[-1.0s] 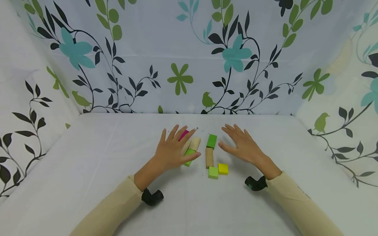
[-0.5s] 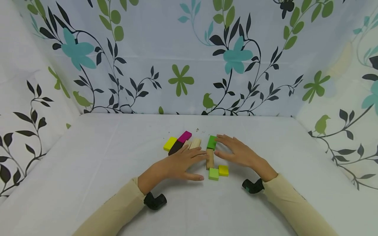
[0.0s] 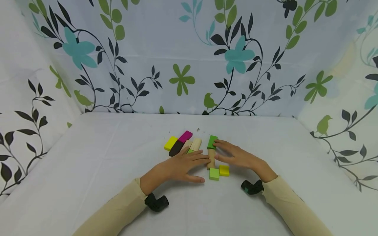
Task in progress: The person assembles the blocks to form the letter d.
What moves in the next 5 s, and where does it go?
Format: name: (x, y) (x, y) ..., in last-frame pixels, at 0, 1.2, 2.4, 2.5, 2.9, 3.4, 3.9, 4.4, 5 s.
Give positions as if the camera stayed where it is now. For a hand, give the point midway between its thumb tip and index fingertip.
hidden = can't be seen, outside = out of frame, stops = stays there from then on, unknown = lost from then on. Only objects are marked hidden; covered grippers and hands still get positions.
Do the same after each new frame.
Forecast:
pale wooden block: (196, 144) (196, 143) (203, 162) (203, 164) (202, 179) (215, 183) (216, 177) stops
long light green block: (191, 151) hidden hidden hidden (186, 168) stops
small light green square block: (214, 174) (214, 174) (215, 175) (216, 176) (216, 193) (223, 200) (224, 200) (227, 201) (205, 196)
left hand: (204, 170) (205, 167) (207, 180) (207, 183) (206, 199) (212, 203) (215, 198) (221, 210) (199, 209)

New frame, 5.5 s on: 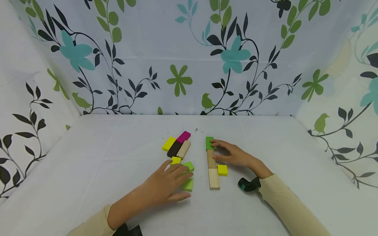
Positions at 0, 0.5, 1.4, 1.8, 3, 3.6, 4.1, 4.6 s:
long light green block: (187, 167) (195, 168) (206, 200) (217, 200) stops
long natural wooden block: (184, 149) (184, 149) (184, 149) (184, 149) (186, 147) (190, 153) (199, 163) (199, 164)
left hand: (189, 185) (196, 178) (205, 214) (212, 218) (186, 165) (187, 169) (190, 177) (190, 177)

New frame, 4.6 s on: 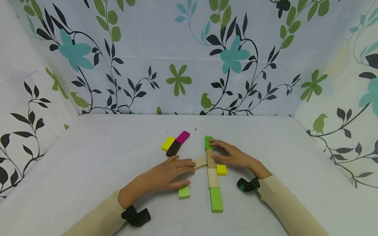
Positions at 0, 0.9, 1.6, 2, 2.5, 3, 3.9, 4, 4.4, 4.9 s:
small light green square block: (184, 193) (184, 193) (184, 193) (184, 193) (184, 192) (172, 187) (171, 186) (168, 184) (159, 167) (159, 162)
small yellow square block: hidden hidden hidden (174, 167) (173, 167) (162, 162) (163, 161) (162, 161) (153, 151) (152, 150)
left hand: (189, 177) (190, 178) (186, 166) (180, 163) (177, 180) (166, 177) (166, 181) (164, 179) (155, 164) (162, 155)

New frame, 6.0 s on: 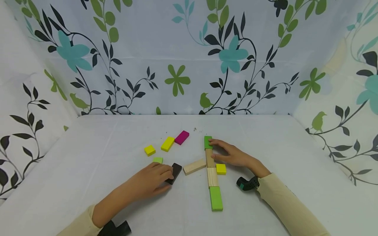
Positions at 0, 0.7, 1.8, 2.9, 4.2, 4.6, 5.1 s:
long yellow block: (168, 144) (168, 144) (169, 142) (163, 167) (160, 197) (167, 200) (173, 200)
left hand: (168, 182) (169, 185) (164, 155) (159, 178) (154, 203) (160, 206) (165, 209)

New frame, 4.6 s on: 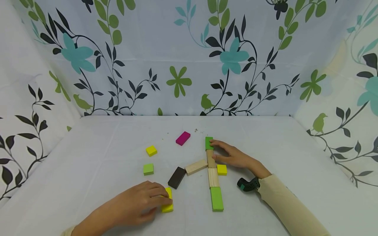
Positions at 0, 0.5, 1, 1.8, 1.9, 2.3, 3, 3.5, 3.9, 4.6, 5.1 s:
magenta block: (183, 138) (183, 138) (183, 138) (183, 138) (183, 138) (183, 138) (181, 142) (173, 151) (169, 156) (159, 174) (154, 193)
left hand: (161, 205) (166, 208) (167, 207) (171, 172) (173, 168) (171, 152) (170, 151) (166, 159) (162, 164) (154, 181) (150, 199)

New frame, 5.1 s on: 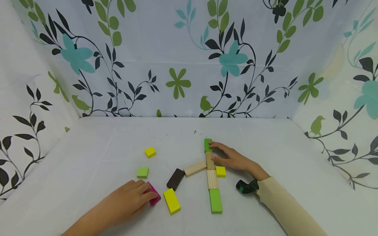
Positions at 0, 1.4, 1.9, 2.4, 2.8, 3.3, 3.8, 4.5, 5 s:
small light green square block: (143, 172) (143, 172) (143, 172) (143, 172) (143, 172) (143, 172) (143, 172) (143, 172) (145, 182)
magenta block: (152, 195) (181, 227) (190, 226) (192, 223) (192, 217) stops
left hand: (149, 200) outside outside outside outside outside (176, 215) (146, 179) (145, 184)

